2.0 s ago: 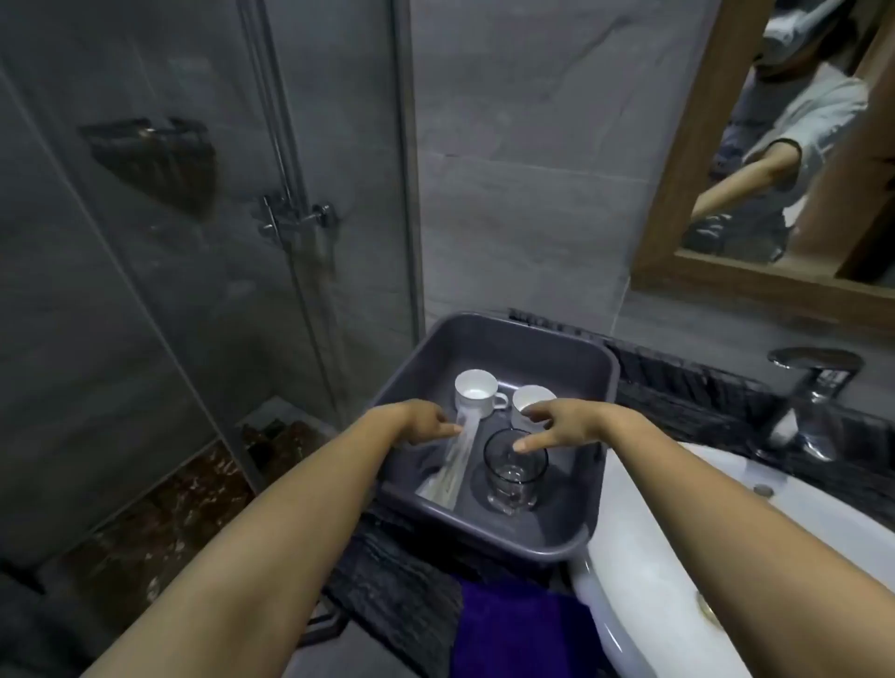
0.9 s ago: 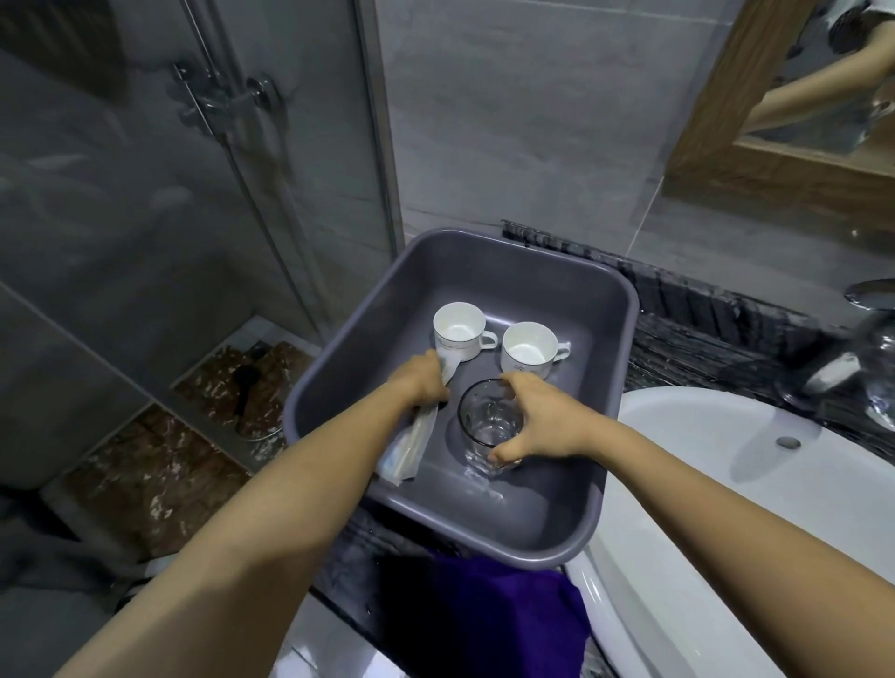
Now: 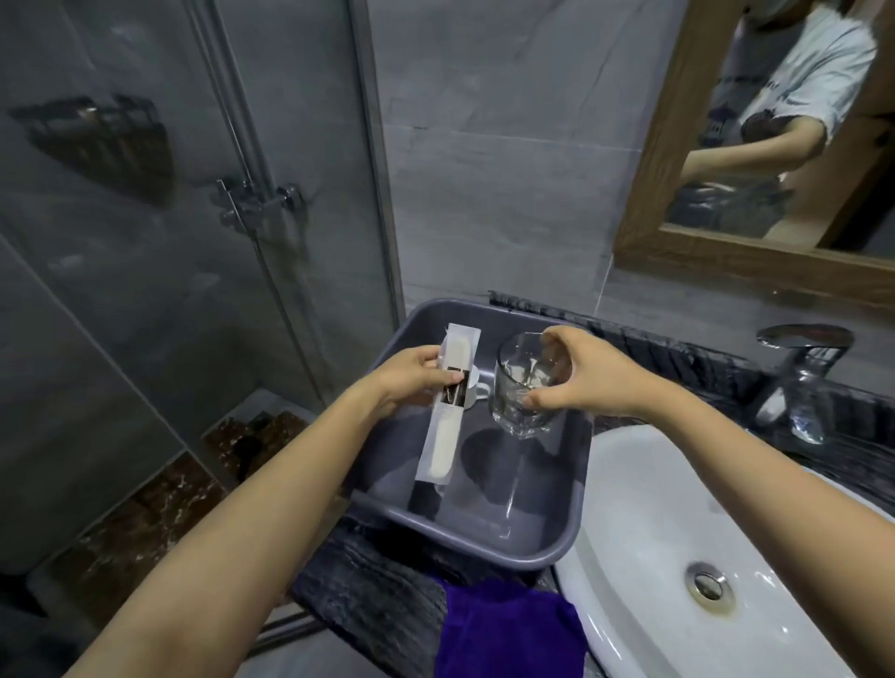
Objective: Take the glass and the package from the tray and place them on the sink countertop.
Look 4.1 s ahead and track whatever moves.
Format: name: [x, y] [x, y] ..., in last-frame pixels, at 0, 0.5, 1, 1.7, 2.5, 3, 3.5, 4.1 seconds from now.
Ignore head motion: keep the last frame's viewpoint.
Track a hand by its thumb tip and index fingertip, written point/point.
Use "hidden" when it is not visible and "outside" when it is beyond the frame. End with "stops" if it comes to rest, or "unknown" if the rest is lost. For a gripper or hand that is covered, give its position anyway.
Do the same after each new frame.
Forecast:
clear drinking glass: [529, 383] [720, 354] outside outside outside outside outside outside
white comb packet: [449, 404] [636, 423] outside outside outside outside outside outside
left hand: [462, 381]/[470, 366] [633, 373]/[658, 359] outside outside outside outside outside outside
right hand: [520, 398]/[536, 342] [703, 353]/[735, 269] outside outside outside outside outside outside

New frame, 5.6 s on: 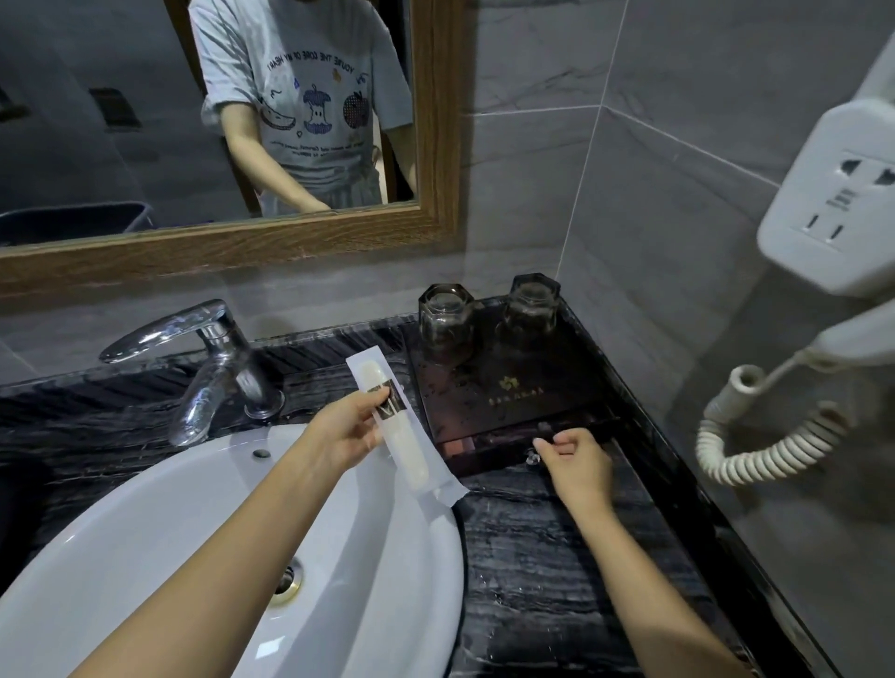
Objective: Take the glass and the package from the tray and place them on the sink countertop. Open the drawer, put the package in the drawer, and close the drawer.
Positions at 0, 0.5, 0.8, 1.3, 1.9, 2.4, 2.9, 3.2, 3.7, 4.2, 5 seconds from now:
white comb packet: [396, 421] [413, 423] [430, 438] [508, 481] [534, 480] [532, 456] [568, 468] [555, 482] [517, 476] stops
white toothbrush packet: [431, 470] [455, 483] [472, 519] [557, 585] [580, 592] [566, 563] [471, 458] [430, 442] [423, 441] [444, 443] [495, 436]
dark amenity box drawer: [524, 445] [528, 445] [538, 460] [572, 507] [566, 511] stops
left hand: [390, 399]/[393, 394] [414, 399]/[415, 394] [431, 419]/[431, 416] [512, 462]/[515, 460] [541, 459]/[542, 453] [521, 439]/[532, 439] [456, 421]/[463, 418] [416, 410]/[427, 411] [409, 411]/[420, 409] [425, 413]/[436, 409] [479, 391]/[491, 392]
right hand: [538, 440]/[554, 443] [526, 451]/[535, 456] [541, 471]/[549, 473] [575, 526]/[592, 532] [584, 498]/[589, 508] [551, 481]/[547, 475] [578, 480]/[582, 481] [564, 489]/[569, 483] [528, 491]/[537, 489] [528, 496]/[537, 489] [503, 471]/[517, 487]

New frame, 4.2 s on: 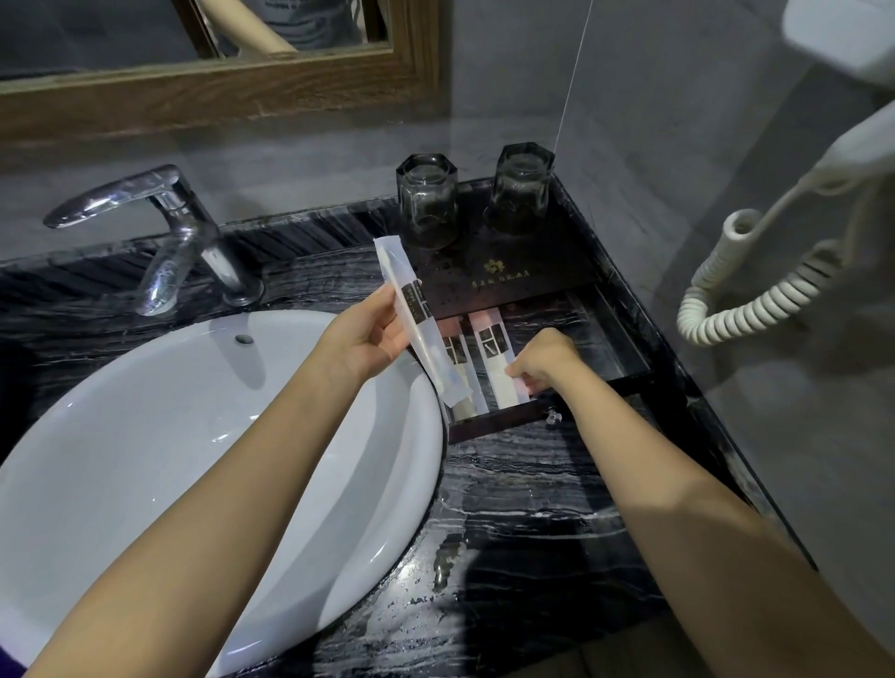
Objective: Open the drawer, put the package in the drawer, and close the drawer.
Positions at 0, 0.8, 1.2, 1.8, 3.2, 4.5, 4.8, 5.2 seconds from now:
white toothbrush packet: [422, 319] [471, 304] [481, 298] [524, 302] [581, 368] [553, 346] stops
left hand: [402, 288]/[414, 284] [454, 257]/[468, 259] [452, 268]/[460, 267] [505, 263]/[513, 267] [478, 328]/[462, 279] [479, 329]/[461, 279] [472, 319]/[458, 277] [469, 318]/[456, 275]
right hand: [508, 376]/[518, 370] [478, 338]/[491, 354] [523, 322]/[512, 326] [531, 327]/[524, 322] [571, 370]/[576, 373] [561, 339]/[572, 327] [554, 422]/[568, 418] [537, 399]/[552, 398]

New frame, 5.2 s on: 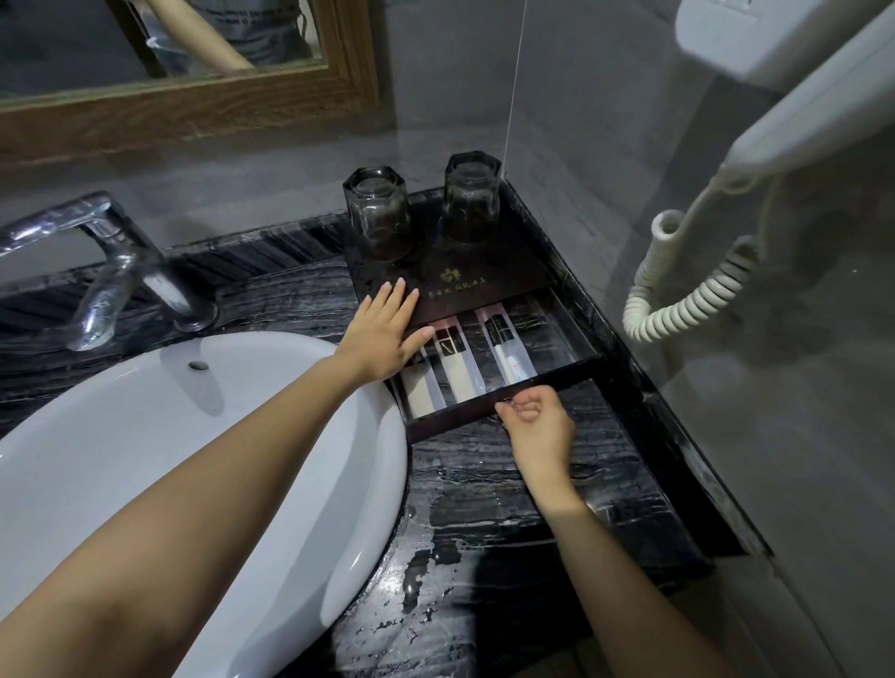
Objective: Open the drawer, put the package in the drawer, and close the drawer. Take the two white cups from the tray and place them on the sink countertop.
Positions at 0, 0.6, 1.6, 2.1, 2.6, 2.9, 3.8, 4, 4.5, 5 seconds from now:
dark amenity box drawer: [501, 380] [484, 335] [473, 326] [464, 327] stops
left hand: [426, 328]/[412, 287] [426, 326]/[412, 286] [394, 344]/[376, 290] [193, 408]/[202, 402] outside outside outside outside outside outside
right hand: [500, 405]/[514, 403] [479, 349]/[490, 346] [467, 355]/[486, 323] [307, 409]/[328, 380] outside outside outside outside outside outside

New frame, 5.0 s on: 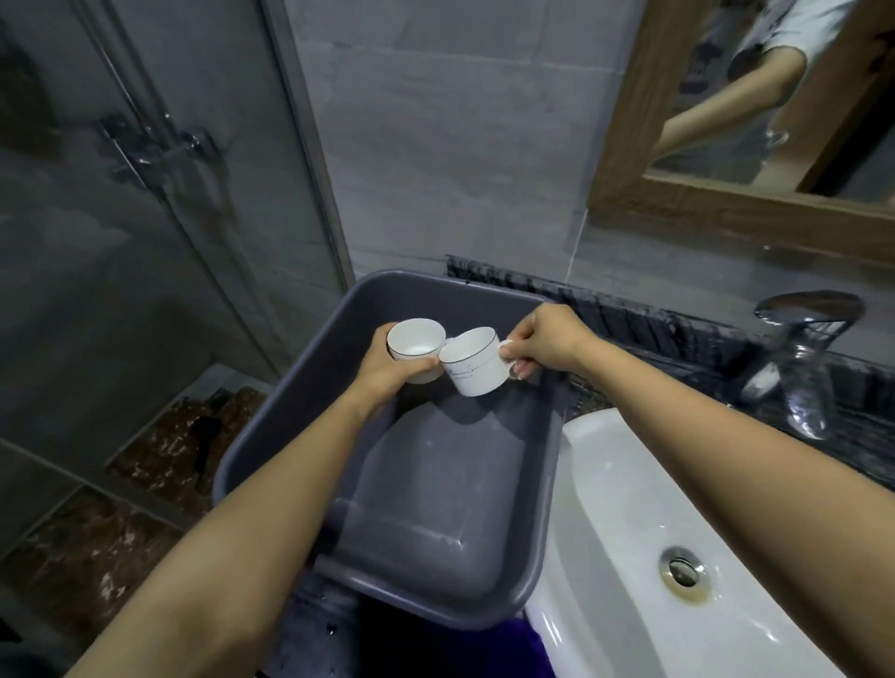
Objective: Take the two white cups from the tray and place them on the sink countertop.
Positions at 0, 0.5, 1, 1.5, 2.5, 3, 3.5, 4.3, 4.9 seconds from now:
white cup: [417, 348] [604, 300] outside outside outside outside outside outside outside
white cup: [474, 362] [705, 332] outside outside outside outside outside outside outside
left hand: [438, 364]/[410, 329] [644, 322]/[593, 269] outside outside outside outside outside outside outside
right hand: [505, 355]/[509, 359] [788, 334]/[780, 341] outside outside outside outside outside outside outside

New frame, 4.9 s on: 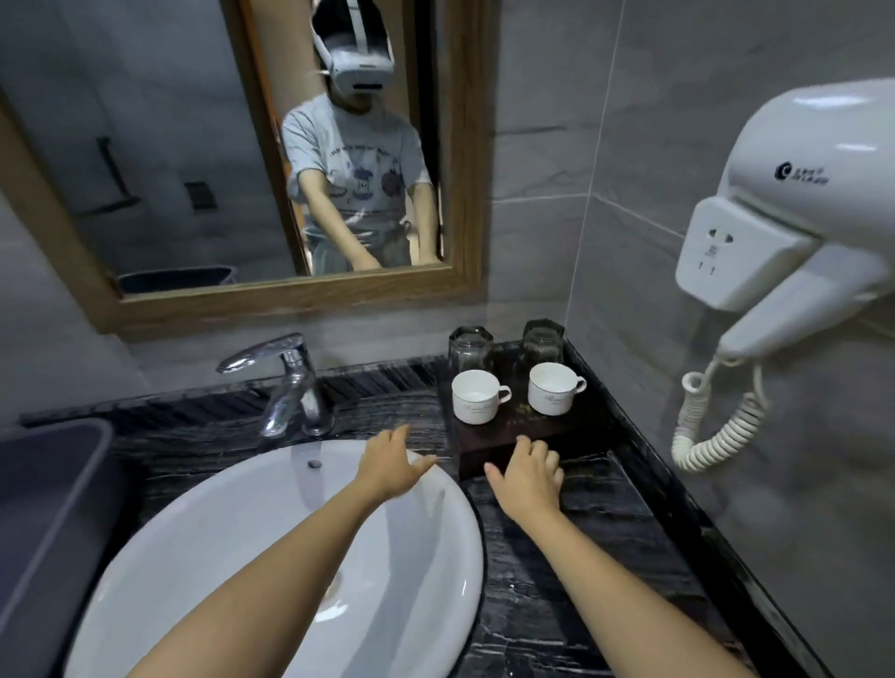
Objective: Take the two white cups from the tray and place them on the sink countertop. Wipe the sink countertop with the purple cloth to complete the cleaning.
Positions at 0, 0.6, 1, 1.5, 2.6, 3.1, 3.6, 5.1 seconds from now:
purple cloth: hidden outside outside outside [186, 669] outside outside [577, 518]
left hand: [432, 455]/[404, 426] outside outside outside [141, 639]/[179, 513] [499, 643]/[484, 612] [627, 665]/[612, 636] [494, 535]/[472, 494]
right hand: [489, 460]/[520, 441] outside outside outside [184, 599]/[177, 580] outside [705, 629]/[680, 603] [549, 531]/[542, 488]

